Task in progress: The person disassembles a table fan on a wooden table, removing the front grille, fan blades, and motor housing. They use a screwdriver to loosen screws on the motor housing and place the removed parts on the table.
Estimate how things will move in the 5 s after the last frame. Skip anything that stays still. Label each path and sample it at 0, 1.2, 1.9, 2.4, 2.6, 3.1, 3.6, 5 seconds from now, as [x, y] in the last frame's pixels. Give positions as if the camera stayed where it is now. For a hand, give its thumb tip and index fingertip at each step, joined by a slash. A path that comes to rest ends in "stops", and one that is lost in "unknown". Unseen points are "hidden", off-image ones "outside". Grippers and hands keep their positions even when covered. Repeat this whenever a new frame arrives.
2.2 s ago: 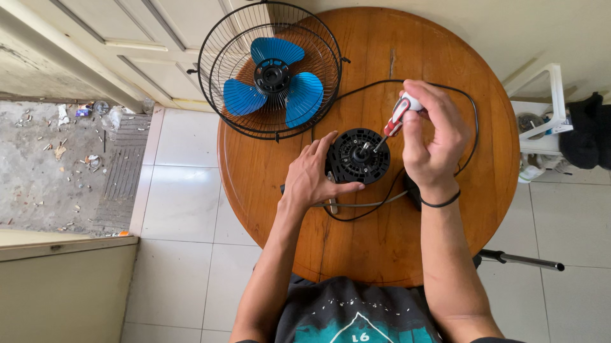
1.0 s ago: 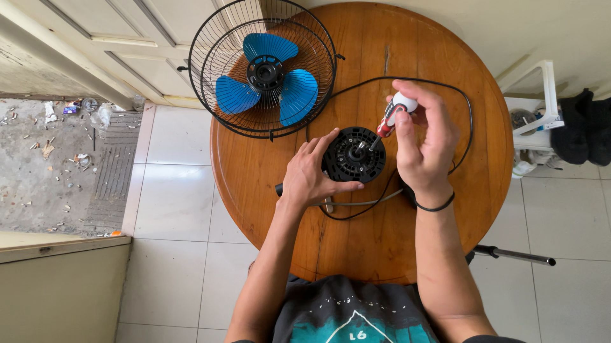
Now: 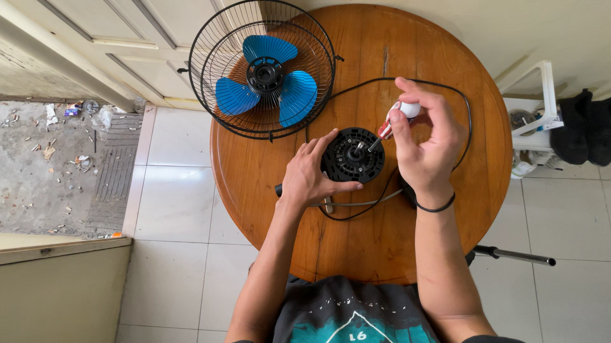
right hand: [396, 107]/[406, 97] [390, 106]/[408, 93] [383, 107]/[407, 92] [391, 109]/[408, 102] [410, 110]/[428, 107] [397, 101]/[423, 99] [405, 113]/[415, 98] [402, 109]/[428, 90]

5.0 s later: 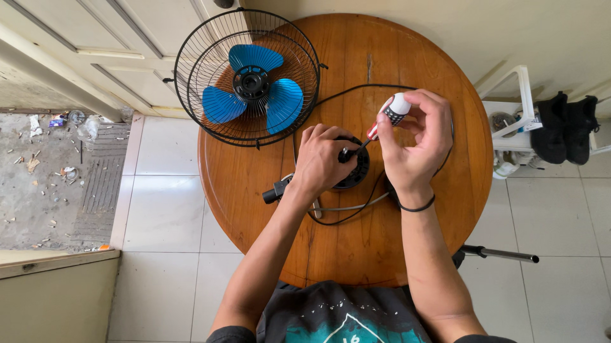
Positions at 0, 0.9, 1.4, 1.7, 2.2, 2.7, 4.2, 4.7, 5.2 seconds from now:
red and white screwdriver: [386, 118] [411, 124] [411, 124] [413, 125] [420, 127] [418, 128] [380, 117] [257, 141] [262, 154]
left hand: [353, 156]/[356, 148] [348, 156]/[353, 155] [366, 143]/[360, 148] [364, 140]/[362, 143] [363, 144]/[362, 145] [353, 158]/[357, 153] [298, 131]/[301, 121] [252, 173]/[250, 171] [258, 173]/[256, 168]
right hand: [382, 115]/[405, 97] [430, 125]/[448, 103] [426, 124]/[443, 104] [430, 127]/[445, 104] [437, 127]/[453, 106] [434, 128]/[451, 107] [392, 107]/[409, 83] [261, 140]/[260, 123] [260, 155]/[255, 139]

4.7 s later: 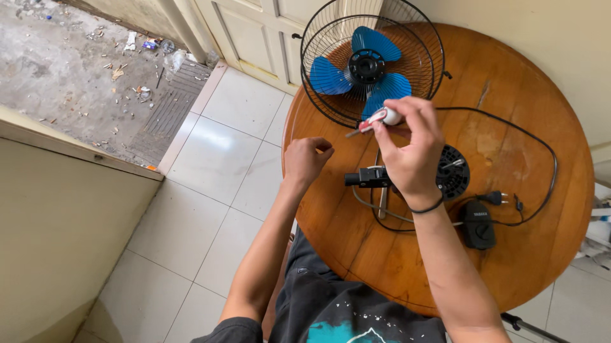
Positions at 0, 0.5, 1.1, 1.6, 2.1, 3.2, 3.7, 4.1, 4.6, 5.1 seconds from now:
red and white screwdriver: [375, 121] [361, 136] [406, 129] [511, 175] [494, 166] [502, 154] [503, 153] [501, 152] [495, 151] [505, 154]
left hand: [330, 151]/[328, 149] [332, 154]/[331, 149] [356, 135]/[358, 128] [436, 208]/[443, 139] [435, 206]/[443, 141] [440, 198]/[450, 138] stops
right hand: [378, 122]/[389, 105] [358, 136]/[362, 119] [400, 138]/[431, 108] [502, 173]/[556, 155] [481, 165]/[522, 144] [486, 148]/[532, 125] [490, 149]/[533, 127] [490, 148]/[528, 125] [486, 137]/[519, 128] [507, 153]/[519, 127]

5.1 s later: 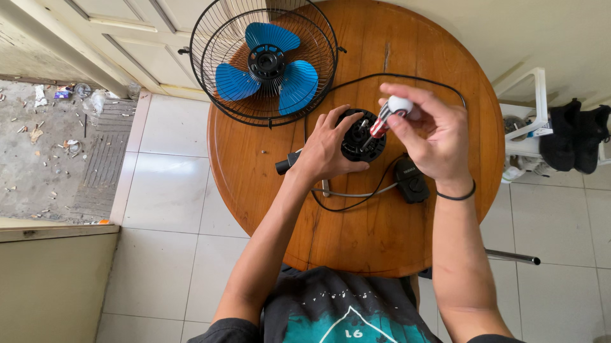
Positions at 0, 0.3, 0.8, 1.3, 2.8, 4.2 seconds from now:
red and white screwdriver: [387, 116] [389, 114] [388, 113] [373, 113] [387, 112] [391, 110]
left hand: [364, 169]/[360, 113] [364, 169]/[359, 113] [366, 168]/[358, 110] [370, 158]/[355, 107] [370, 165]/[356, 108] [371, 163]/[356, 108]
right hand: [387, 115]/[389, 89] [374, 94]/[395, 82] [403, 100]/[394, 85] [358, 104]/[370, 92] [402, 100]/[398, 93] [381, 92]/[405, 85]

